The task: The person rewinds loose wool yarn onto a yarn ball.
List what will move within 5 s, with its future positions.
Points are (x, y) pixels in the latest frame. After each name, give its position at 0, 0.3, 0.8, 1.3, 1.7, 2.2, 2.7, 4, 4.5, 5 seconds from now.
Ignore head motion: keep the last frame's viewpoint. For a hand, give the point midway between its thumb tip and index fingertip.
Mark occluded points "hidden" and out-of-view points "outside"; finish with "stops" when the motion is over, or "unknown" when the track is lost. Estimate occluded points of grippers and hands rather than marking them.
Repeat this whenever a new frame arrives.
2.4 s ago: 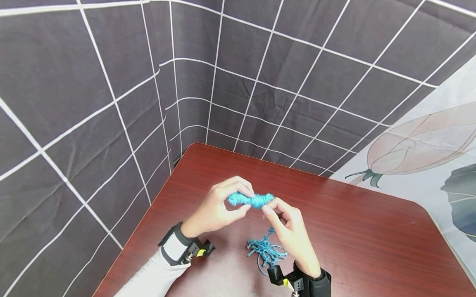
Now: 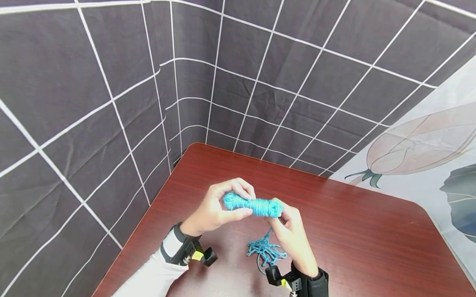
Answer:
blue yarn ball: (253, 206) (251, 197) (250, 213) (254, 220) (248, 195) (248, 215) (251, 226) (249, 210) (256, 225) (255, 203)
left hand: (253, 209) (252, 200) (253, 219) (252, 219) (247, 199) (251, 217) (251, 227) (255, 214) (257, 228) (252, 205)

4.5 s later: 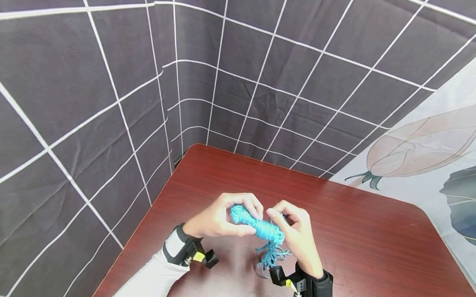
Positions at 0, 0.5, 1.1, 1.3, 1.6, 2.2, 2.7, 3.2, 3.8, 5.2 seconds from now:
blue yarn ball: (257, 225) (257, 204) (253, 196) (252, 196) (252, 205) (257, 227) (256, 205) (253, 194) (259, 226) (253, 202)
left hand: (258, 228) (254, 205) (254, 200) (254, 200) (256, 210) (255, 227) (254, 210) (255, 199) (261, 228) (259, 206)

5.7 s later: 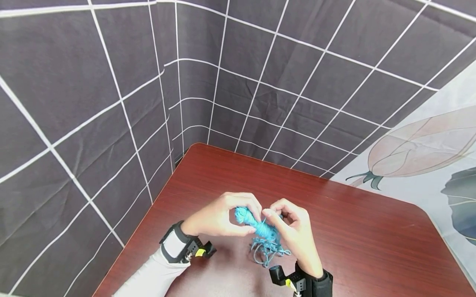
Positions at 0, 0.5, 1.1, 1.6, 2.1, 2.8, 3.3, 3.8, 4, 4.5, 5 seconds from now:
blue yarn ball: (256, 224) (262, 231) (257, 195) (257, 195) (254, 192) (255, 222) (257, 194) (254, 196) (255, 209) (259, 214) (255, 190)
left hand: (259, 228) (258, 229) (255, 199) (257, 199) (257, 197) (256, 224) (255, 198) (258, 200) (260, 211) (258, 214) (256, 193)

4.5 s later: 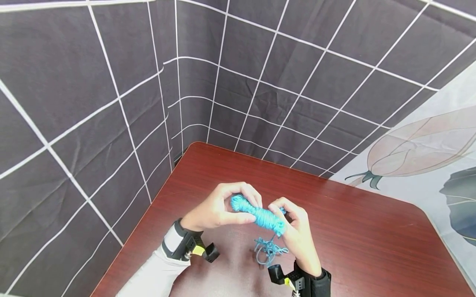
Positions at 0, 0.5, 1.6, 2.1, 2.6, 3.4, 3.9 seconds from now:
blue yarn ball: (258, 214) (254, 190) (262, 209) (256, 193) (260, 220) (258, 191) (254, 187)
left hand: (258, 214) (255, 193) (259, 210) (259, 196) (262, 221) (256, 193) (258, 190)
right hand: (273, 213) (269, 212) (272, 208) (263, 210) (271, 208) (268, 208) (266, 213)

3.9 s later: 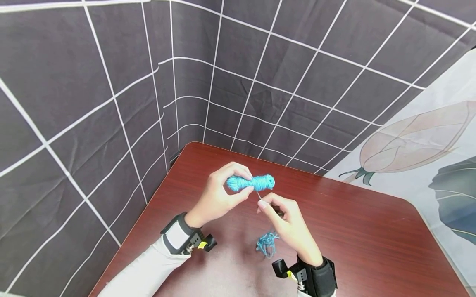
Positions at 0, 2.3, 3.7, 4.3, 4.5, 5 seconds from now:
blue yarn ball: (251, 183) (256, 209) (255, 213) (251, 185) (248, 185) (253, 205)
left hand: (254, 186) (258, 210) (257, 213) (250, 189) (251, 187) (257, 207)

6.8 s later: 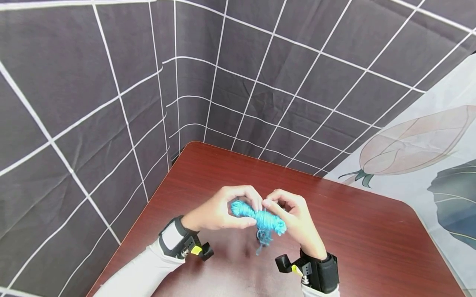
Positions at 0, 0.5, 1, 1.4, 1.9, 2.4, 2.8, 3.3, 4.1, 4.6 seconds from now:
blue yarn ball: (258, 218) (252, 187) (250, 201) (259, 218) (254, 192) (250, 199) (257, 222) (255, 197) (250, 206) (259, 223)
loose tangled blue yarn: (264, 238) (261, 235) (264, 235) (263, 241) (261, 238) (267, 228) (267, 242) (258, 234) (266, 234) hidden
left hand: (259, 218) (252, 191) (258, 205) (261, 219) (253, 196) (255, 202) (258, 223) (253, 200) (256, 209) (259, 226)

